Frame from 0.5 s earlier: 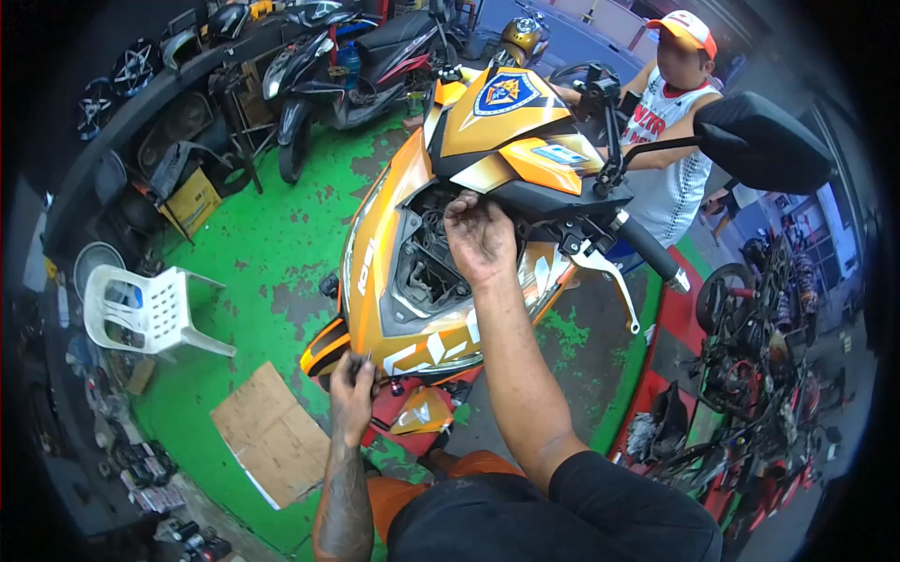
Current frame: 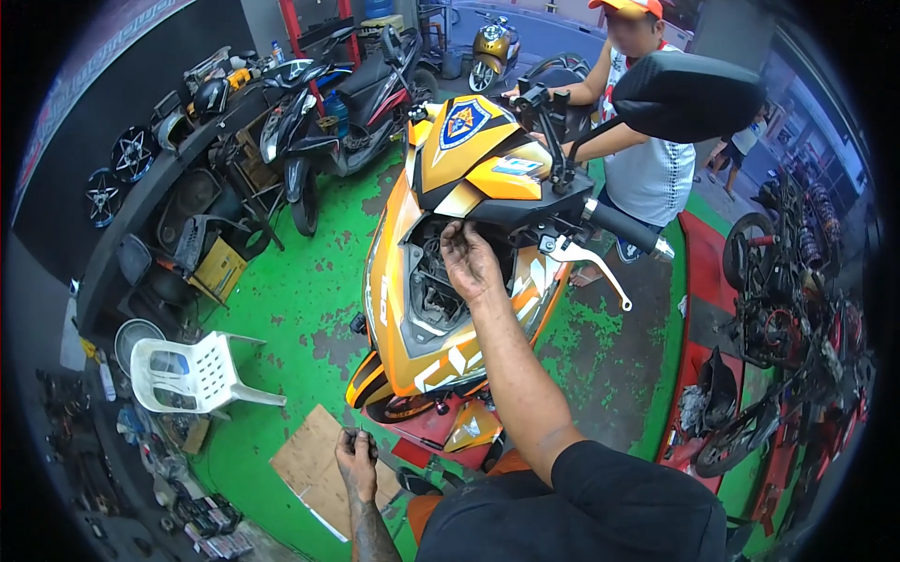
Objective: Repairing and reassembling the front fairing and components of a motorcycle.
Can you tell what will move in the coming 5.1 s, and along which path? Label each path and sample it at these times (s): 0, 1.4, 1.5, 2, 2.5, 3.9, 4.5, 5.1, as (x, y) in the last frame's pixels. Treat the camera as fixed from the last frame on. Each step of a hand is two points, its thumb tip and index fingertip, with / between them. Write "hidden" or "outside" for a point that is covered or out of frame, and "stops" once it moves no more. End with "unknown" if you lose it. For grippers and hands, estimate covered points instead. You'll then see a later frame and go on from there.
small yellow and black screwdriver: (350, 441) (412, 203) (419, 203) (443, 217) (452, 235) (456, 218) (466, 222) (466, 215)
scooter handlebar with orange cowl and blue shield badge: (471, 155) (485, 158) (495, 159) (518, 165) (501, 165) (532, 143) (542, 144) (540, 146)
left hand: (361, 432)/(362, 438) (428, 190)/(419, 193) (436, 191)/(420, 194) (454, 207)/(444, 210) (465, 222)/(464, 225) (463, 230)/(455, 215) (473, 233)/(465, 215) (471, 227)/(460, 210)
right hand: (470, 223)/(464, 222) (638, 195)/(647, 205) (640, 192)/(648, 202) (660, 185)/(662, 181) (530, 236)/(519, 209) (585, 221)/(576, 199) (588, 225)/(583, 205) (587, 228)/(581, 206)

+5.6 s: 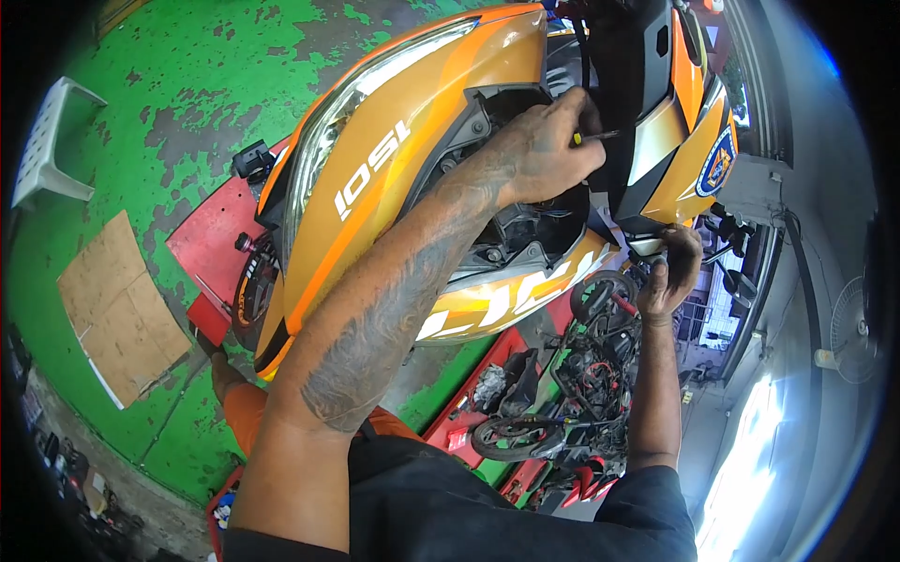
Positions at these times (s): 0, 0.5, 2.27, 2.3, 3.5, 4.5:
small yellow and black screwdriver: (588, 138) (593, 137) (587, 140) (588, 138) (546, 142) (572, 104)
scooter handlebar with orange cowl and blue shield badge: (686, 157) (686, 150) (690, 122) (694, 121) (698, 151) (651, 152)
left hand: (603, 152)/(582, 138) (598, 146)/(598, 128) (600, 142)/(595, 129) (599, 142)/(594, 130) (576, 143)/(565, 147) (613, 136)/(574, 120)
right hand: (659, 263)/(673, 231) (697, 230)/(684, 235) (674, 143)/(685, 140) (673, 144)/(684, 141) (684, 164)/(691, 157) (629, 236)/(590, 232)

